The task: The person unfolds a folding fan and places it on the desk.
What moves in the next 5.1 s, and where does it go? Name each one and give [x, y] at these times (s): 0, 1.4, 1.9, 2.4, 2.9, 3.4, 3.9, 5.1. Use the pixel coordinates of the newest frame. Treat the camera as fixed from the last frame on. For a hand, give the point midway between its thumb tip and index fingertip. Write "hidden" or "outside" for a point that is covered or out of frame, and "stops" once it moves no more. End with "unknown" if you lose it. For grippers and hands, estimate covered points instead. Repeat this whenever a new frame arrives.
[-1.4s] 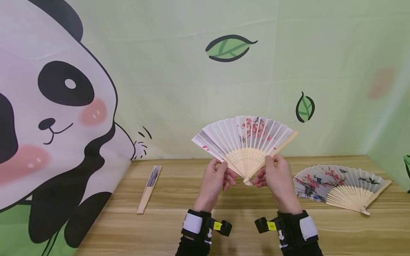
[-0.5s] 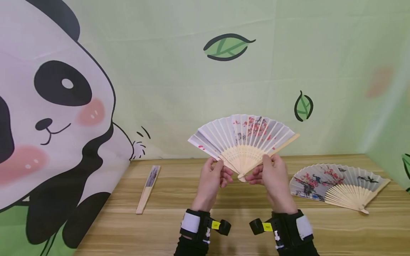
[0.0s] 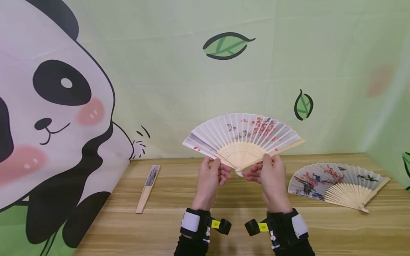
white folding fan with red blossoms: [242, 139] [241, 137] [234, 146] [224, 164] [231, 176] [226, 176] [233, 171] [233, 171]
left hand: [218, 155] [213, 154] [206, 158] [189, 167] [188, 178] [186, 182] [176, 177] [146, 193]
right hand: [256, 152] [256, 152] [254, 155] [250, 168] [251, 178] [252, 180] unknown

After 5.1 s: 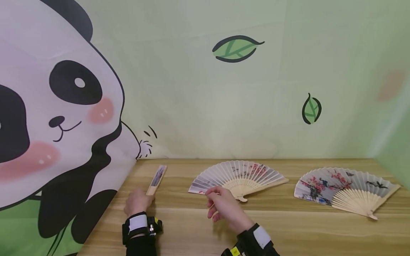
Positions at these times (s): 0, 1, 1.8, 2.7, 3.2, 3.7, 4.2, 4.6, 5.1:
white folding fan with pink and gray painting: [154, 185] [177, 170] [228, 164] [245, 165] [243, 168] [243, 167] [244, 166] [245, 165] [245, 161]
left hand: [152, 192] [174, 178] [218, 173] [235, 174] [233, 171] [232, 170] [234, 172] [236, 173] [232, 166]
right hand: [204, 188] [206, 186] [230, 170] [239, 169] [238, 171] [237, 171] [240, 170] [241, 167] [246, 164]

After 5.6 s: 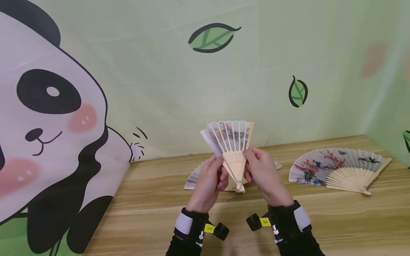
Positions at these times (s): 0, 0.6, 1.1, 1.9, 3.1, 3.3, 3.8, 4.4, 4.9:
white folding fan with pink and gray painting: [233, 151] [235, 151] [235, 149] [236, 148] [241, 145] [241, 145] [244, 144] [246, 141] [244, 137]
right hand: [238, 153] [243, 153] [245, 153] [248, 152] [255, 151] [257, 151] [259, 150] [263, 150] [263, 149]

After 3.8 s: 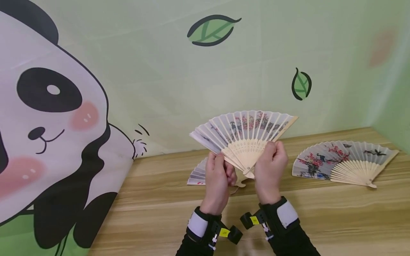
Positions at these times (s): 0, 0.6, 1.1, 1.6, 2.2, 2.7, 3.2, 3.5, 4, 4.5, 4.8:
white folding fan with pink and gray painting: [245, 139] [247, 136] [245, 132] [244, 130] [243, 128] [241, 126] [243, 123] [243, 125] [254, 130] [274, 137] [285, 156]
left hand: [220, 153] [219, 152] [216, 151] [214, 152] [210, 151] [209, 149] [210, 150] [211, 149] [210, 152] [215, 161] [224, 179]
right hand: [262, 146] [266, 145] [266, 144] [265, 143] [263, 142] [262, 143] [264, 142] [264, 142] [274, 141] [295, 146] [305, 164]

